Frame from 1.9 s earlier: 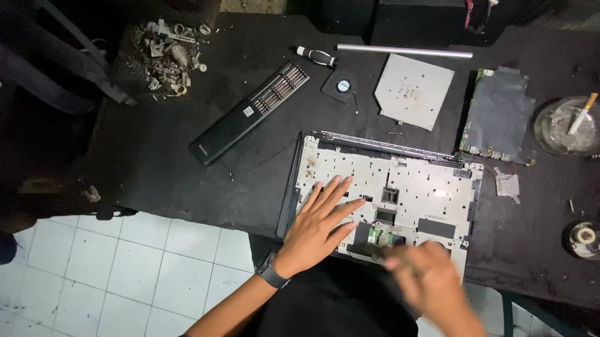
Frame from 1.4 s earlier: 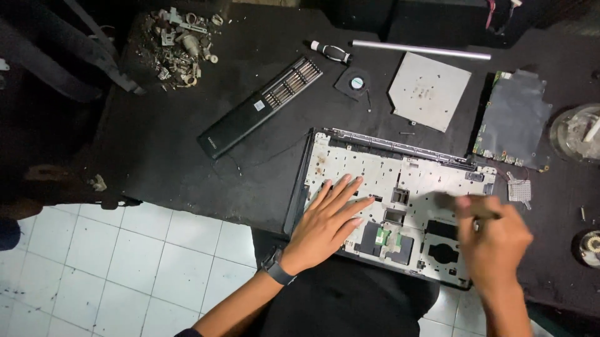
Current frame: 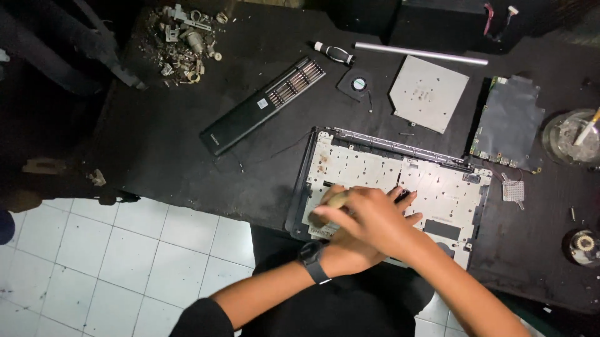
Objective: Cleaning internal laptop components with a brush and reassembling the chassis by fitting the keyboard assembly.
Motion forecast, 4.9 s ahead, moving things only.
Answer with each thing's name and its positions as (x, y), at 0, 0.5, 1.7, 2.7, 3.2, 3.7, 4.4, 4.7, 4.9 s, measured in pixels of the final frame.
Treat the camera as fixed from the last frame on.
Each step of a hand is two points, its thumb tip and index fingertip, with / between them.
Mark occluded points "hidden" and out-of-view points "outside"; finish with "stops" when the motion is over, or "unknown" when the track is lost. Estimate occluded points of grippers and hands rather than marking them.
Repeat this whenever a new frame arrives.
wooden-handled paintbrush: (333, 203) (309, 241) (423, 167) (472, 268) (480, 275) (482, 284) (481, 286) (494, 286) (411, 282)
silver metal keyboard backplate: (394, 201) (394, 201) (394, 201) (385, 204) (388, 213) (393, 223) (377, 222) (385, 223) (396, 226)
black laptop palmrest with keyboard grid: (392, 211) (392, 211) (392, 211) (384, 211) (387, 220) (392, 229) (377, 226) (384, 228) (395, 230)
left hand: (409, 238)/(414, 219) (407, 246)/(423, 216) (410, 239)/(420, 224) (310, 213)/(301, 178) (298, 196)/(305, 187) (299, 198)/(321, 187) (276, 204)/(306, 194) (281, 205)/(303, 199) (293, 209)/(321, 201)
right hand: (312, 209)/(330, 216) (292, 256)/(311, 246) (410, 168)/(417, 174) (453, 259)/(472, 246) (451, 258)/(471, 249) (449, 264)/(477, 256) (444, 263)/(472, 249) (455, 254)/(492, 245) (390, 278)/(402, 248)

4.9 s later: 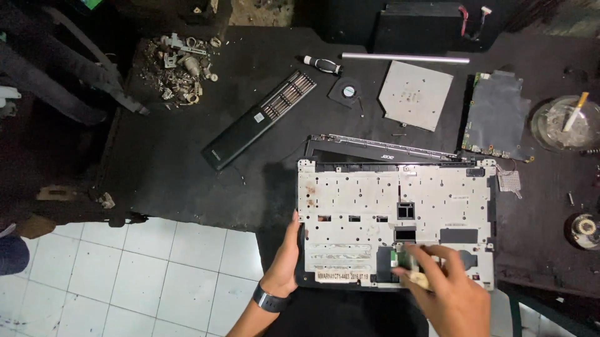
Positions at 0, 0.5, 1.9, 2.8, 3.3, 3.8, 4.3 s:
wooden-handled paintbrush: (419, 279) (390, 295) (465, 316) (416, 255) (377, 258) (525, 290) (393, 265)
silver metal keyboard backplate: (397, 223) (379, 218) (437, 214) (406, 198) (385, 206) (383, 198) (383, 198)
black laptop palmrest with keyboard grid: (397, 227) (379, 223) (365, 249) (235, 271) (259, 253) (368, 192) (397, 194)
left hand: (295, 214)/(323, 206) (287, 214)/(313, 204) (290, 216)/(324, 219) (162, 262)/(185, 261) (183, 245)/(201, 242) (281, 229)/(289, 214) (347, 219)/(343, 186)
right hand: (397, 277)/(407, 246) (394, 288)/(381, 271) outside/(434, 241) (389, 223)/(388, 240) (364, 251)/(348, 243) (563, 256)/(528, 255) (397, 262)/(392, 257)

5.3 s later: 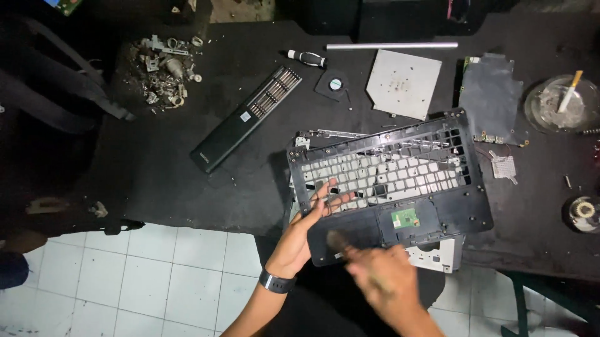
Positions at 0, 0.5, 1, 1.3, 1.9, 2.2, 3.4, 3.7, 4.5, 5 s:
wooden-handled paintbrush: (358, 262) (344, 263) (348, 265) (418, 232) (363, 229) (397, 182) (483, 142) (499, 206) (360, 257) (386, 204)
black laptop palmrest with keyboard grid: (389, 185) (388, 186) (386, 184) (383, 182) (379, 183) (382, 184) (362, 183) (366, 183) (372, 184) (373, 182)
left hand: (322, 200)/(336, 179) (316, 197)/(335, 182) (315, 198)/(330, 181) (314, 195)/(331, 178) (311, 197)/(330, 179) (322, 196)/(326, 190) (319, 205)/(308, 170) (322, 204)/(309, 169) (321, 204)/(307, 173) (291, 187)/(309, 170)
right hand: (357, 261)/(358, 261) (345, 261)/(352, 267) (352, 263)/(357, 263) (418, 238)/(419, 236) (358, 231)/(356, 222) (389, 168)/(393, 172) (476, 132)/(479, 147) (498, 198)/(497, 212) (359, 252)/(360, 252) (376, 209)/(381, 220)

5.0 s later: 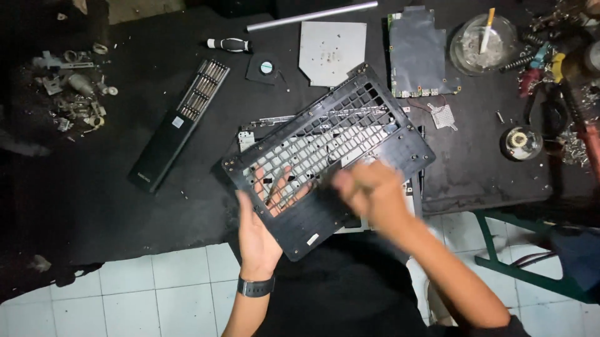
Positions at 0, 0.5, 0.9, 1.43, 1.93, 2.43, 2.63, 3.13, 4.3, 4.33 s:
wooden-handled paintbrush: (345, 182) (314, 173) (254, 189) (251, 194) (286, 176) (320, 196) (332, 194) (363, 218) (532, 194) (543, 195)
black laptop palmrest with keyboard grid: (328, 163) (335, 167) (340, 169) (341, 170) (340, 170) (339, 171) (338, 171) (338, 172) (334, 168) (331, 164)
left hand: (246, 188)/(262, 166) (242, 186)/(268, 171) (245, 192)/(261, 184) (244, 194)/(258, 182) (240, 194)/(262, 176) (243, 194)/(267, 169) (241, 195)/(258, 167) (264, 198)/(257, 169) (269, 207)/(251, 174) (265, 209)/(246, 176)
right hand: (336, 189)/(343, 199) (308, 172)/(318, 180) (243, 192)/(253, 189) (242, 193)/(249, 193) (285, 175)/(292, 177) (320, 211)/(328, 211) (342, 193)/(342, 194) (370, 220)/(370, 227) (534, 211)/(530, 192) (542, 207)/(539, 190)

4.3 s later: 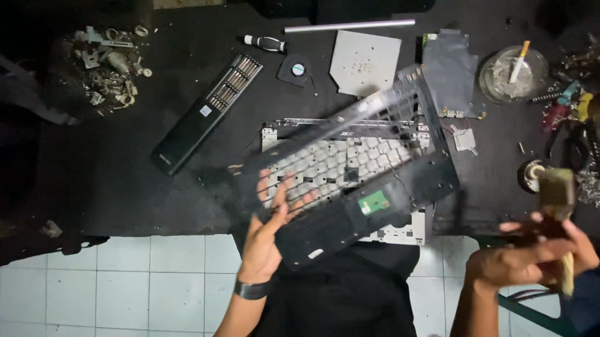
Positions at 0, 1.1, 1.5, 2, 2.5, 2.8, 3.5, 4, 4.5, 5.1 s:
wooden-handled paintbrush: (560, 227) (509, 158) (479, 187) (547, 95) (480, 180) (413, 285) (483, 256) (514, 236) (470, 288) outside
black laptop palmrest with keyboard grid: (351, 170) (332, 169) (327, 167) (327, 157) (315, 129) (258, 163) (285, 134) (328, 147) (293, 79) (390, 58)
left hand: (281, 206)/(266, 172) (281, 230)/(303, 228) (278, 221)/(303, 225) (180, 258)/(227, 232) (205, 162)/(185, 130) (210, 135)/(165, 121) (244, 2)/(255, 8) outside/(309, 51) (212, 33)/(221, 21) outside
right hand: (559, 239)/(555, 223) (512, 161)/(507, 172) (514, 197)/(483, 186) (578, 77)/(554, 81) (435, 165)/(437, 156) (378, 237)/(380, 231) (548, 314)/(439, 197) (543, 269)/(512, 195) (492, 328)/(452, 264) outside

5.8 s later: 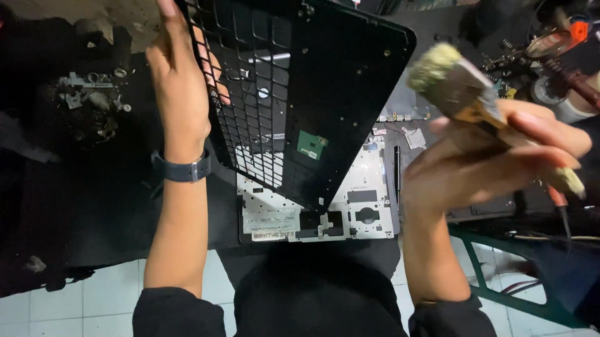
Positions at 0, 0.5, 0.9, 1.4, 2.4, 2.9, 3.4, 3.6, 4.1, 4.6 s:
wooden-handled paintbrush: (497, 122) (469, 116) (442, 156) (389, 175) (364, 224) (459, 199) (402, 202) (406, 206) (413, 201) (438, 193)
black laptop palmrest with keyboard grid: (291, 94) (290, 99) (256, 91) (266, 90) (228, 224) (385, 136) (318, 191) (316, 189) (303, 179) (305, 179)
left hand: (169, 26)/(187, 25) (169, 30)/(207, 54) (117, 46)/(151, 37) (136, 76)/(166, 76) (187, 162)/(198, 148) (263, 312)/(269, 327) outside (310, 305)/(329, 309) (281, 212)/(287, 186) (283, 208)/(291, 184)
right hand: (549, 172)/(519, 124) (524, 151)/(488, 112) (472, 155)/(443, 143) (413, 185)/(382, 167) (339, 231)/(333, 223) (442, 182)/(439, 180) (380, 194)/(379, 191) (392, 195)/(397, 195) (396, 188)/(393, 178) (434, 175)/(437, 183)

